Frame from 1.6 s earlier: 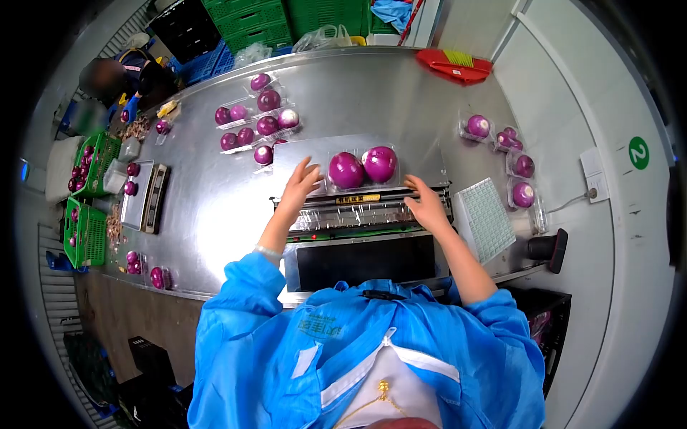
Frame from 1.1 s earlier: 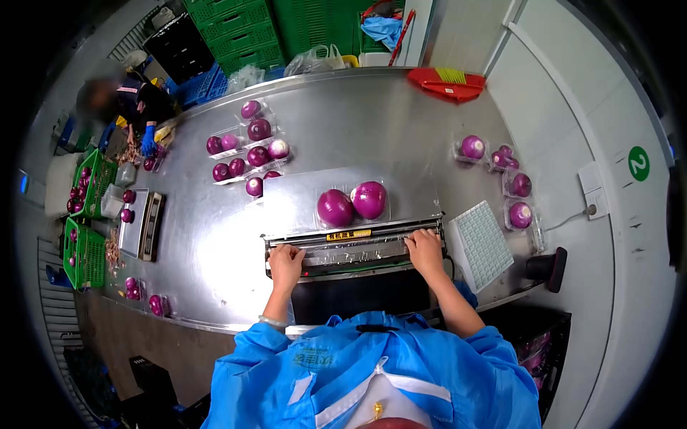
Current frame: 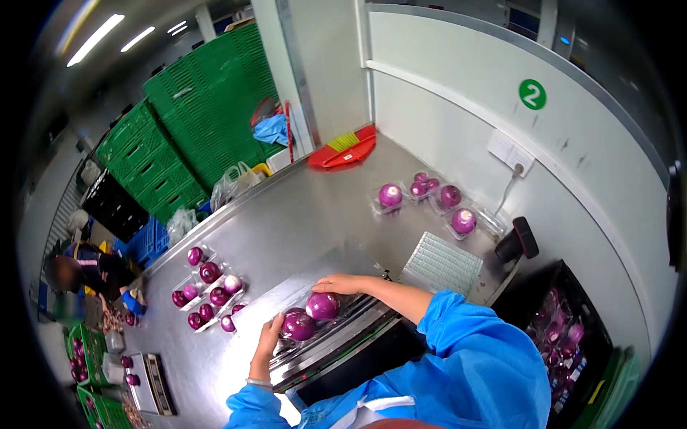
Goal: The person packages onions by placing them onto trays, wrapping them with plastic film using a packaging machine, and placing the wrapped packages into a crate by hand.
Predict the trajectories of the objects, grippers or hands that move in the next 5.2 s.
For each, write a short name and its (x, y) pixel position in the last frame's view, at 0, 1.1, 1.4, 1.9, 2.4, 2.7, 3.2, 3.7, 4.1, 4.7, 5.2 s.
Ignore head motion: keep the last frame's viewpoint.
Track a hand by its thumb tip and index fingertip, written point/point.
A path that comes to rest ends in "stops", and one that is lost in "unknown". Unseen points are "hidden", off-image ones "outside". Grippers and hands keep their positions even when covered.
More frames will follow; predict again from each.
clear tray of two red onions: (310, 315) (366, 377) (378, 390) (394, 420) (511, 427) (560, 407) (570, 391) (555, 383) (553, 377) stops
clear plastic wrapping film: (310, 315) (334, 339) stops
left hand: (279, 313)/(287, 317) (316, 386)/(312, 387) (321, 382)/(318, 375) (394, 393)/(385, 374) (529, 409)/(534, 399) (568, 397)/(564, 398) (559, 372)/(568, 361) (546, 377)/(555, 362) (549, 376)/(562, 361) (553, 354)/(555, 343) (546, 346)/(545, 339)
right hand: (312, 289)/(316, 293) (401, 354)/(403, 346) (437, 364)/(439, 359) (402, 406)/(393, 405) (538, 396)/(534, 390) (575, 395)/(565, 382) (583, 380)/(573, 378) (571, 370)/(560, 370) (567, 372)/(564, 369) unknown

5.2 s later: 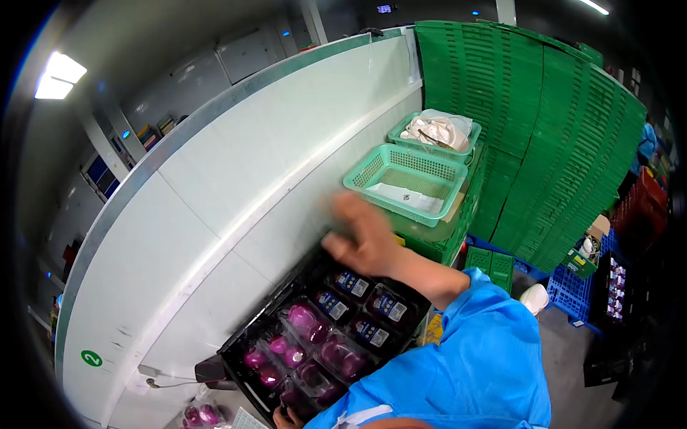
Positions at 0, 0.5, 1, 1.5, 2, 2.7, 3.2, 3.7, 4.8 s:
left hand: (287, 403)/(280, 402) (288, 409)/(286, 409) (293, 410)/(291, 411) (293, 411)/(290, 411) (285, 416)/(286, 415) unknown
right hand: (333, 251)/(325, 218) (358, 334)/(349, 328) (368, 342)/(366, 336) (369, 349)/(370, 345) (331, 399)/(333, 394) outside (289, 423)/(283, 422) outside outside

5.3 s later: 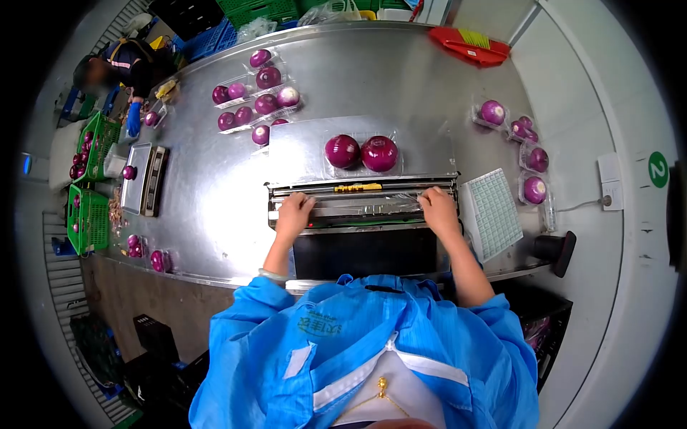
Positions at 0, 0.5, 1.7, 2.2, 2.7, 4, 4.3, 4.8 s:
clear tray of two red onions: (361, 153) (361, 153) (372, 249) (385, 279) (380, 347) (523, 402) (524, 396) hidden
clear plastic wrapping film: (363, 204) (358, 134) (364, 203) stops
left hand: (313, 202)/(306, 209) (314, 104)/(319, 107) (327, 235)/(321, 237) (333, 241)/(334, 232) (417, 336)/(427, 323) (513, 389)/(525, 386) (517, 394)/(532, 392) (359, 233)/(354, 213)
right hand: (419, 203)/(426, 205) (401, 102)/(402, 106) (412, 239)/(415, 237) (442, 283)/(446, 282) (385, 319)/(385, 309) (521, 396)/(517, 391) (519, 396)/(520, 396) (490, 344)/(498, 333)

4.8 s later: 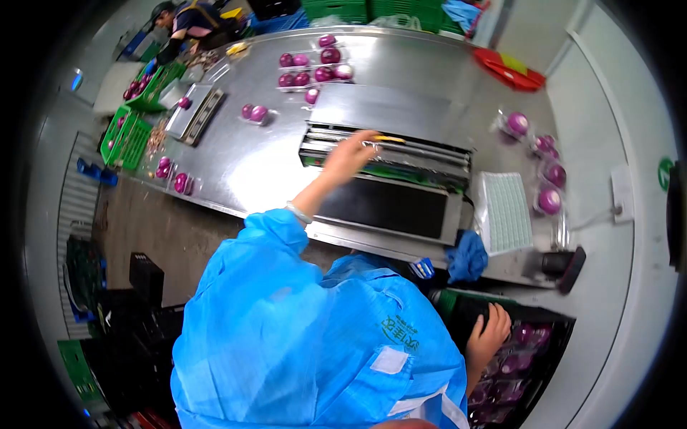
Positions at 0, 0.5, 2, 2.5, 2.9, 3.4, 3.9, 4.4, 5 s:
clear tray of two red onions: (254, 113) (254, 113) (393, 115) (392, 107) (392, 107) (391, 108) (380, 167) (382, 195) (388, 235)
clear plastic wrapping film: (386, 159) (386, 159) (386, 159) (386, 163) (391, 105) (392, 128) (384, 155) stops
left hand: (374, 152)/(374, 138) (236, 128)/(229, 124) (363, 118)/(360, 113) (341, 141)/(335, 142) (323, 58)/(326, 65) (377, 90)/(376, 101) (359, 136)/(352, 167) (343, 175)/(341, 173) (385, 200)/(397, 191)
right hand: (484, 321)/(495, 309) (474, 300)/(484, 288) (421, 125)/(426, 113) (435, 157)/(444, 160) (472, 86)/(463, 88) (410, 95)/(415, 111) (410, 148)/(410, 167) (425, 198)/(427, 197) (426, 252)/(423, 246)

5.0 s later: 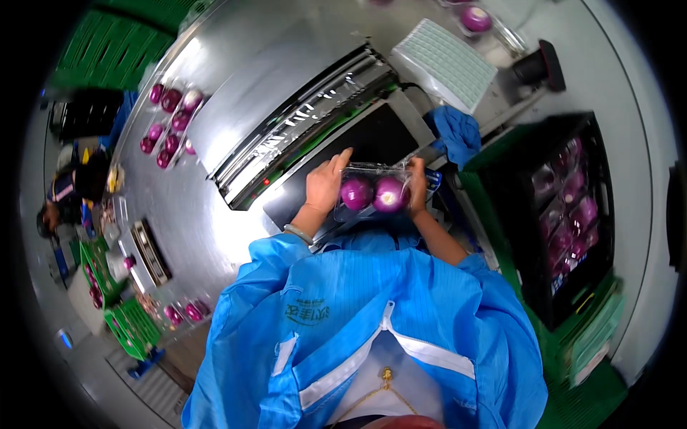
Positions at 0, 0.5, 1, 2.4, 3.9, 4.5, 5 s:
clear tray of two red onions: (374, 193) (442, 283) (577, 291) hidden hidden hidden hidden
clear tray of two red onions: (167, 151) (167, 151) (167, 151) (167, 151) (178, 209) (218, 99) (251, 82)
left hand: (338, 167)/(339, 149) (491, 283)/(514, 252) (583, 273)/(590, 266) (549, 179)/(546, 156) (195, 228)/(191, 230) (215, 136)/(210, 120) (222, 162)/(218, 163)
right hand: (418, 168)/(410, 164) (435, 231)/(431, 217) (593, 302)/(595, 283) (565, 221)/(569, 208) (497, 161)/(497, 157) (258, 77)/(252, 65) (343, 54)/(349, 40)

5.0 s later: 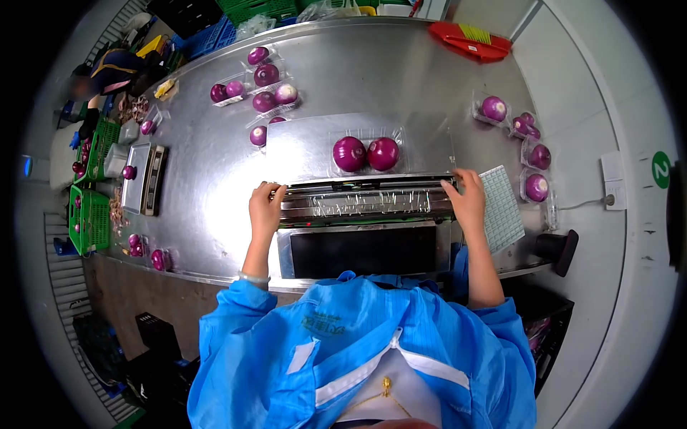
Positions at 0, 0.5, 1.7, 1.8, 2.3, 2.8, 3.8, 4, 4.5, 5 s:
clear tray of two red onions: (366, 154) (366, 154) (372, 257) (373, 256) (387, 280) (387, 327) (484, 422) (480, 416) (477, 403) hidden
clear plastic wrapping film: (367, 202) (368, 189) (366, 218) (362, 200) (362, 200) (362, 200) hidden hidden hidden hidden
left hand: (292, 189)/(287, 186) (275, 173)/(277, 184) (342, 231)/(335, 245) (342, 234)/(333, 244) (326, 242)/(323, 240) (413, 307)/(420, 294) (470, 406)/(474, 410) (470, 403)/(473, 407) (470, 401)/(473, 404) (488, 399)/(495, 397)
right hand: (440, 183)/(450, 173) (463, 178)/(457, 185) (397, 234)/(398, 241) (401, 238)/(404, 240) (447, 281)/(451, 280) (401, 305)/(393, 301) outside/(494, 421) (491, 421)/(488, 412) (485, 407)/(486, 406) (479, 407)/(499, 408)

